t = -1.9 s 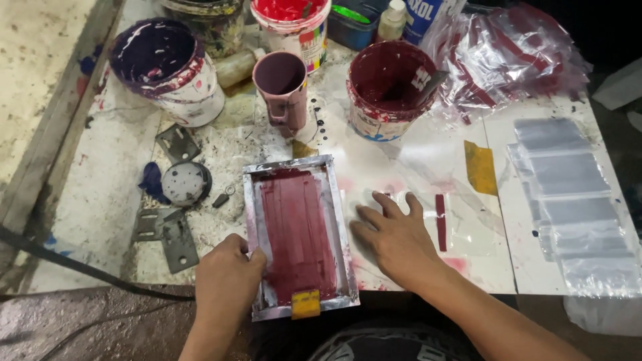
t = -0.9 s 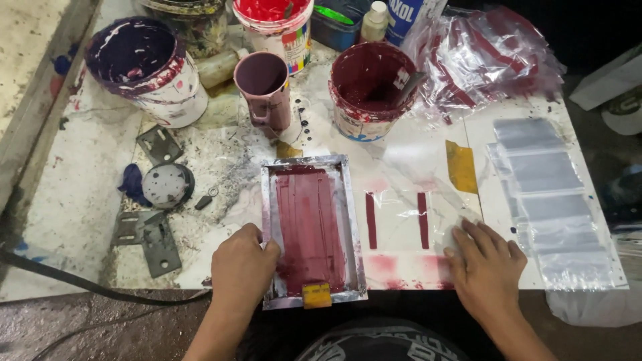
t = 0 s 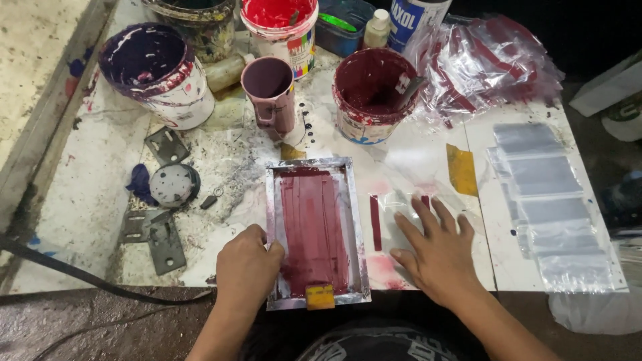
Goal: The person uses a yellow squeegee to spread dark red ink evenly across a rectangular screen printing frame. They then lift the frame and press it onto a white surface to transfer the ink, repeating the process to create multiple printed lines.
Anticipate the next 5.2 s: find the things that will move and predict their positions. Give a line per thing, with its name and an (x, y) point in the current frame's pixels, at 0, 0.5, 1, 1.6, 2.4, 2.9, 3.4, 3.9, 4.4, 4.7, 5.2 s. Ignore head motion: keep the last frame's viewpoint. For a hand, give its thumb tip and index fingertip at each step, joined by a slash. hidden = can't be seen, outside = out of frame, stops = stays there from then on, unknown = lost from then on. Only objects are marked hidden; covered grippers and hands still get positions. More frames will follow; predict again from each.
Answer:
metal screen printing frame: (316, 232) (317, 234) (301, 229) (307, 227) (335, 222) (333, 227) stops
left hand: (273, 246)/(266, 248) (274, 248)/(265, 252) (257, 245)/(248, 254) (263, 244)/(254, 251) (292, 235)/(283, 244) stops
right hand: (394, 252)/(399, 216) (390, 248)/(395, 214) (368, 281)/(359, 250) (379, 284)/(377, 260) (394, 306)/(390, 279) (394, 308)/(387, 284) stops

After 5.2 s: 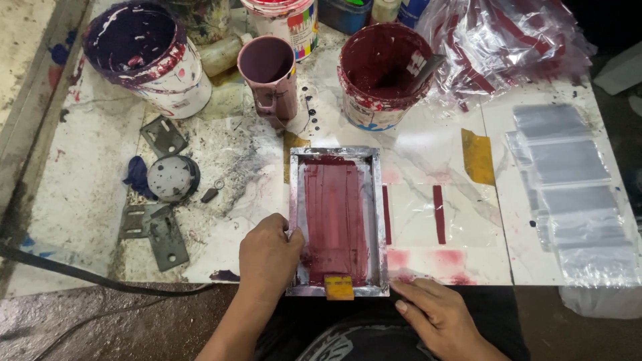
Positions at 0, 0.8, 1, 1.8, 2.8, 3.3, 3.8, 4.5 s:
left hand: (295, 232)/(286, 241) (294, 233)/(286, 244) (293, 233)/(284, 245) (294, 233)/(283, 246) (294, 233)/(286, 244) (294, 233)/(284, 246) (300, 235)/(286, 204) (314, 292)/(293, 225)
right hand: (400, 304)/(392, 280) (399, 303)/(392, 280) (399, 304)/(392, 280) (399, 303)/(392, 281) (398, 303)/(392, 281) (399, 303)/(393, 278) (383, 295)/(380, 281) (381, 289)/(386, 287)

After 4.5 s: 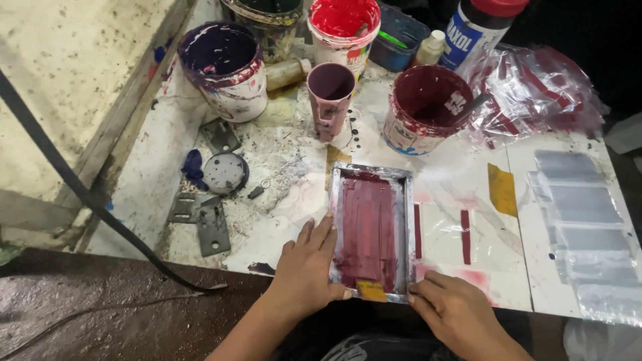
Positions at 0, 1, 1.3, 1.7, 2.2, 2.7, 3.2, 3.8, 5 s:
yellow squeegee: (370, 290) (382, 220) (370, 175) (365, 180) (375, 246) (380, 237) (371, 184) (367, 286) (374, 181)
right hand: (412, 297)/(415, 296) (394, 219)/(385, 225) (386, 184)/(384, 180) (367, 183)/(378, 188) (375, 253)/(372, 248) (396, 248)/(377, 230) (372, 185)/(371, 185) (379, 293)/(374, 290) (377, 182)/(374, 173)

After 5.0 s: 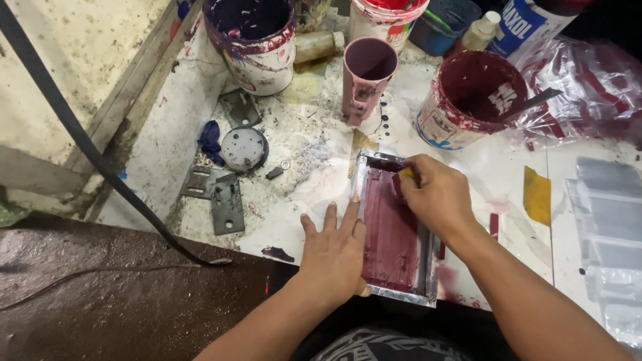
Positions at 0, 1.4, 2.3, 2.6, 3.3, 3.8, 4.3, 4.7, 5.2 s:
yellow squeegee: (405, 175) (399, 185) (391, 167) (398, 169) (393, 174) (393, 173) (382, 275) (399, 216) (378, 181)
right hand: (408, 177)/(405, 167) (399, 182)/(397, 177) (396, 178)/(389, 165) (405, 172)/(404, 162) (398, 178)/(404, 177) (398, 177)/(404, 176) (388, 293)/(380, 275) (405, 215)/(404, 220) (374, 184)/(377, 179)

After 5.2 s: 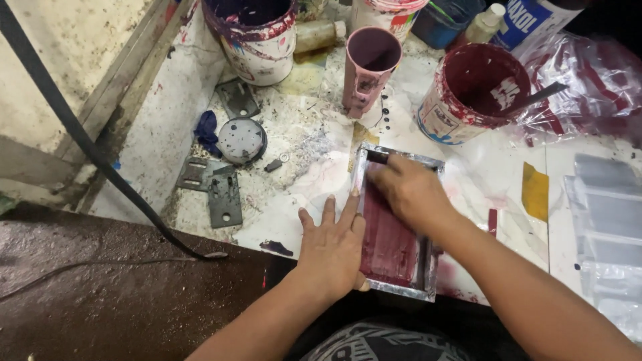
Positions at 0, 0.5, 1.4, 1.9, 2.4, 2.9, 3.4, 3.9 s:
yellow squeegee: (379, 174) (390, 245) (390, 230) (392, 270) (412, 168) (403, 170) (399, 161) (381, 263)
right hand: (375, 178)/(378, 172) (397, 247)/(391, 254) (398, 238)/(388, 222) (403, 271)/(397, 273) (411, 167)/(413, 164) (406, 174)/(406, 170) (406, 166)/(406, 151) (393, 276)/(385, 264)

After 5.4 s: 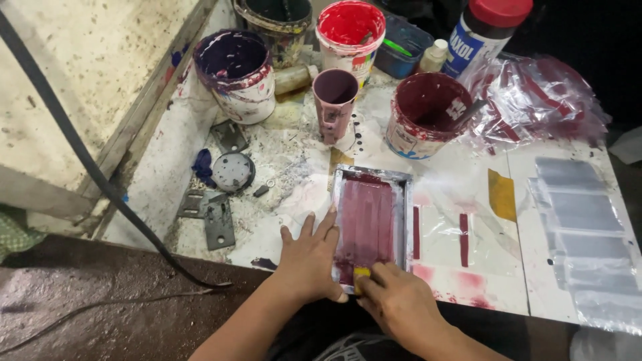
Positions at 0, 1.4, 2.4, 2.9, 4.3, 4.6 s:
metal screen printing frame: (369, 233) (367, 235) (253, 183) (254, 177) stops
yellow squeegee: (362, 276) (261, 220) stops
left hand: (345, 301)/(337, 229) (343, 225)/(330, 228) (213, 178)/(211, 194) (234, 170)/(213, 184) (344, 220)/(342, 231) (349, 216)/(345, 230)
right hand: (359, 296)/(362, 285) (513, 261)/(512, 254) (514, 261)/(511, 259) stops

